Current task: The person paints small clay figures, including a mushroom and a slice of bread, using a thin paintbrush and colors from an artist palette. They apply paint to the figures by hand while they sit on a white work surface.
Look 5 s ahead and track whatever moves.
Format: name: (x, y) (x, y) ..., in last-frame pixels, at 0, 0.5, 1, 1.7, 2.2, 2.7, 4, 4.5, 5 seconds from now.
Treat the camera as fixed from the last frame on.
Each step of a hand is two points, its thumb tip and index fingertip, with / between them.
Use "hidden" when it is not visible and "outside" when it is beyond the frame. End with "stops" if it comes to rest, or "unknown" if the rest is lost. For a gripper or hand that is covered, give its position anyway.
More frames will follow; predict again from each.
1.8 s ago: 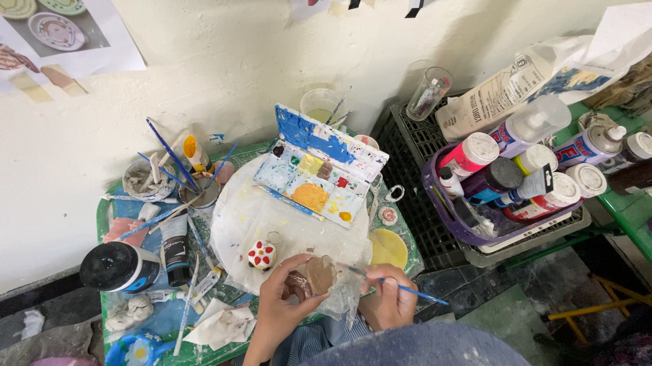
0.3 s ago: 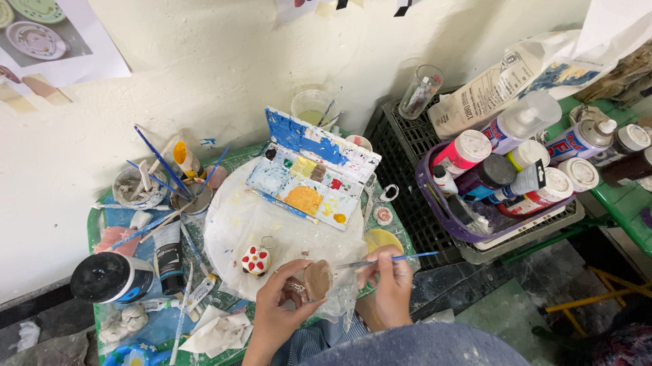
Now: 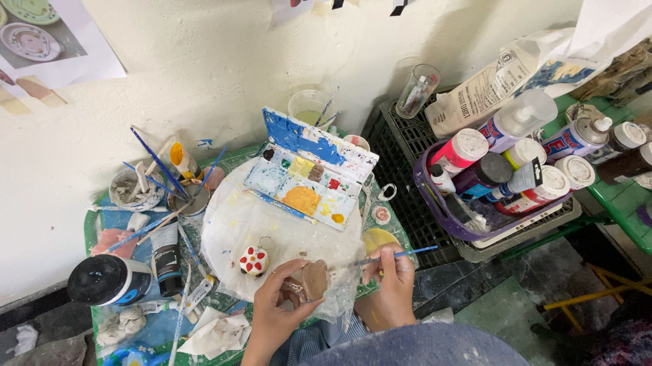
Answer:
toast-shaped clay keychain: (315, 279) (315, 278) (305, 280) (300, 278) (300, 275) (300, 276) (304, 278) stops
thin blue paintbrush: (385, 258) (393, 235) (354, 183) (391, 252) (384, 264) (383, 277) (391, 291) (381, 286) (374, 277)
left hand: (319, 301)/(304, 261) (319, 302)/(305, 261) (313, 303)/(296, 263) (307, 301)/(290, 259) (306, 298)/(289, 258) (306, 296)/(288, 258) (309, 302)/(294, 260) (311, 303)/(296, 261) (313, 303)/(300, 261)
right hand: (387, 249)/(375, 258) (386, 229)/(381, 233) (341, 179)/(340, 178) (386, 246)/(380, 254) (377, 258)/(371, 263) (374, 274)/(368, 275) (382, 284)/(369, 284) (377, 279)/(364, 283) (364, 273)/(356, 278)

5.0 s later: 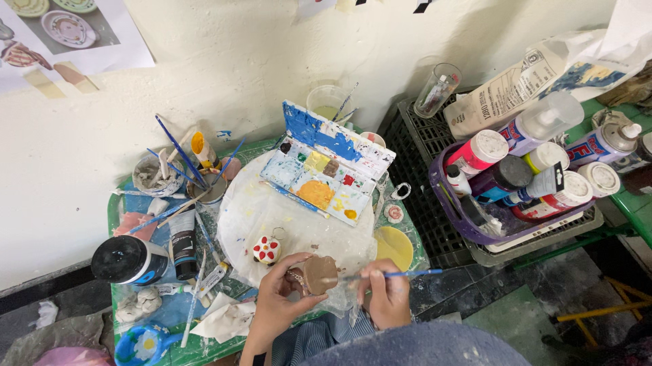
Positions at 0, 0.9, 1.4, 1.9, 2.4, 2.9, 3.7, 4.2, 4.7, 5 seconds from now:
toast-shaped clay keychain: (319, 274) (322, 276) (322, 278) (323, 278) (323, 278) (326, 277) (330, 278) (341, 289) stops
thin blue paintbrush: (385, 276) (402, 280) (403, 281) (403, 278) (389, 264) (390, 252) (396, 261) (412, 267) (403, 266) (406, 266)
left hand: (323, 298)/(311, 255) (326, 301)/(314, 258) (326, 302)/(314, 260) (326, 302)/(314, 260) (326, 302)/(314, 260) (329, 301)/(318, 260) (331, 299)/(320, 261) (326, 314)/(334, 293) stops
right hand: (375, 271)/(367, 275) (395, 274)/(382, 271) (396, 274)/(379, 273) (397, 273)/(382, 272) (388, 256)/(375, 263) (387, 245)/(375, 252) (392, 253)/(383, 258) (409, 261)/(395, 272) (392, 263)/(383, 273) (400, 259)/(389, 268)

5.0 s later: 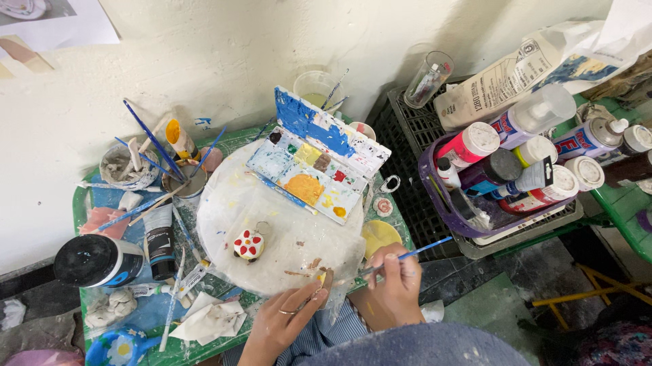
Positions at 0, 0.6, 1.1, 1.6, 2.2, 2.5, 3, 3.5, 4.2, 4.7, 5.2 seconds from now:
toast-shaped clay keychain: (326, 284) (325, 285) (310, 295) (295, 248) (297, 247) (298, 248) (300, 248) (301, 250) (305, 252) (321, 259) (323, 259)
thin blue paintbrush: (395, 260) (404, 260) (394, 266) (397, 257) (386, 286) (398, 263) (391, 274) (402, 264) (397, 267) (383, 277) (379, 274)
left hand: (310, 312)/(321, 290) (310, 312)/(318, 291) (315, 311)/(293, 287) (295, 268)/(292, 230) (299, 267)/(291, 232) (300, 270)/(291, 233) (303, 271)/(293, 234) (305, 271)/(293, 235) (310, 274)/(296, 237) (325, 284)/(312, 243) (328, 284)/(314, 243)
right hand: (390, 254)/(379, 263) (395, 254)/(383, 261) (389, 261)/(380, 263) (390, 253)/(384, 251) (373, 280)/(366, 274) (389, 256)/(380, 255) (374, 269)/(366, 266) (388, 256)/(379, 256) (380, 262)/(373, 261) (370, 272)/(358, 268) (367, 269)/(354, 269)

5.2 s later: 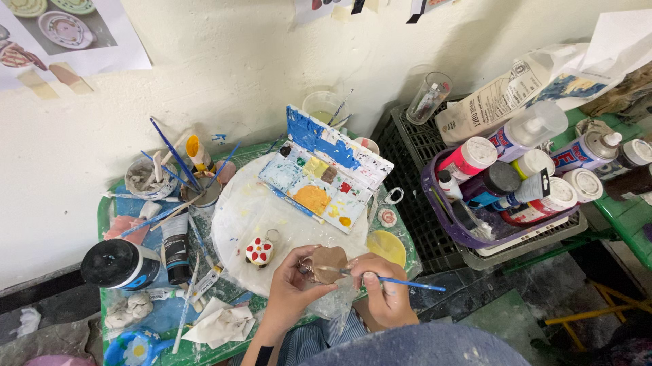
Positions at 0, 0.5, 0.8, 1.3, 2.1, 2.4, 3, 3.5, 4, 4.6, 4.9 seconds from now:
toast-shaped clay keychain: (328, 264) (330, 265) (330, 265) (329, 265) (331, 270) (333, 270) (330, 265) (330, 268) (322, 252) (319, 258) (322, 273)
thin blue paintbrush: (381, 279) (405, 281) (416, 274) (402, 277) (405, 248) (400, 247) (407, 259) (416, 252) (409, 296) (393, 295) (413, 273)
left hand: (333, 288)/(320, 249) (334, 288)/(320, 250) (334, 288)/(320, 250) (333, 289)/(319, 251) (336, 293)/(322, 255) (337, 294)/(324, 254) (332, 289)/(319, 253) (332, 292)/(322, 253) (317, 262)/(325, 249) (320, 275)/(317, 251) (330, 296)/(306, 257)
right hand: (369, 274)/(357, 274) (385, 273)/(371, 277) (396, 267)/(389, 266) (391, 272)/(377, 272) (400, 242)/(387, 250) (392, 240)/(381, 247) (401, 255)/(387, 262) (418, 246)/(402, 250) (384, 282)/(389, 282) (370, 283)/(374, 282) (398, 267)/(396, 270)

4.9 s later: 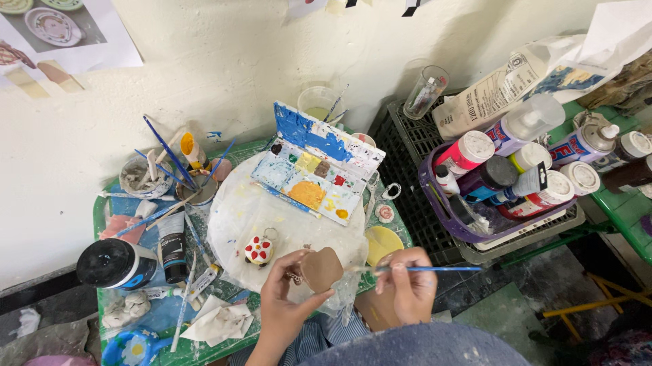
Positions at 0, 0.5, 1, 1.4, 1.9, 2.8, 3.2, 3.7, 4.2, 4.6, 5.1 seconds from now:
toast-shaped clay keychain: (321, 269) (327, 278) (325, 279) (323, 280) (329, 282) (333, 289) (332, 289) (324, 286) (300, 268) (306, 267) (312, 266)
thin blue paintbrush: (413, 268) (397, 269) (402, 266) (398, 288) (402, 265) (386, 234) (379, 228) (393, 225) (403, 242) (404, 246) (417, 252)
left hand: (330, 292)/(304, 254) (331, 299)/(310, 266) (324, 300)/(310, 270) (323, 300)/(308, 271) (318, 303)/(323, 288) (320, 313)/(328, 299) (318, 317)/(327, 299) (316, 305)/(315, 286) (293, 292)/(296, 250) (317, 265)/(314, 249) (301, 280)/(307, 249)
right hand: (397, 263)/(395, 265) (380, 267)/(375, 269) (387, 263)/(384, 264) (380, 281)/(373, 280) (389, 263)/(378, 269) (378, 234)/(369, 251) (371, 228)/(362, 246) (384, 221)/(374, 236) (391, 240)/(382, 254) (390, 245)/(383, 259) (402, 252)/(394, 265)

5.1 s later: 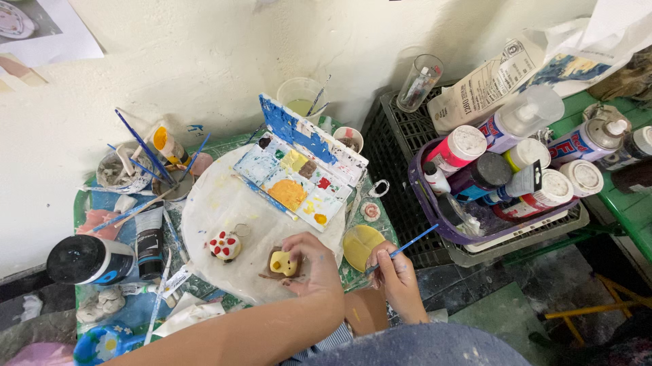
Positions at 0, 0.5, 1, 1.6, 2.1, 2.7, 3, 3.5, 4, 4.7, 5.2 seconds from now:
thin blue paintbrush: (397, 252) (394, 259) (395, 271) (347, 291) (385, 285) (326, 312) (335, 308) (348, 308) (339, 309) (331, 309) (348, 306)
left hand: (275, 277)/(283, 246) (277, 296)/(312, 249) (292, 301)/(319, 260) (309, 298)/(314, 269) (266, 333)/(257, 311) (261, 313)/(265, 292) (267, 312)/(272, 292) (267, 310)/(274, 295) (263, 310)/(267, 292) (262, 308)/(265, 290) (264, 310)/(269, 295)
right hand: (382, 251)/(374, 265) (382, 258)/(375, 271) (366, 256)/(358, 255) (321, 286)/(331, 280) (362, 270)/(350, 265) (317, 304)/(315, 298) (323, 297)/(321, 291) (336, 295)/(335, 291) (329, 299)/(329, 294) (326, 302)/(325, 299) (337, 296)/(338, 291)

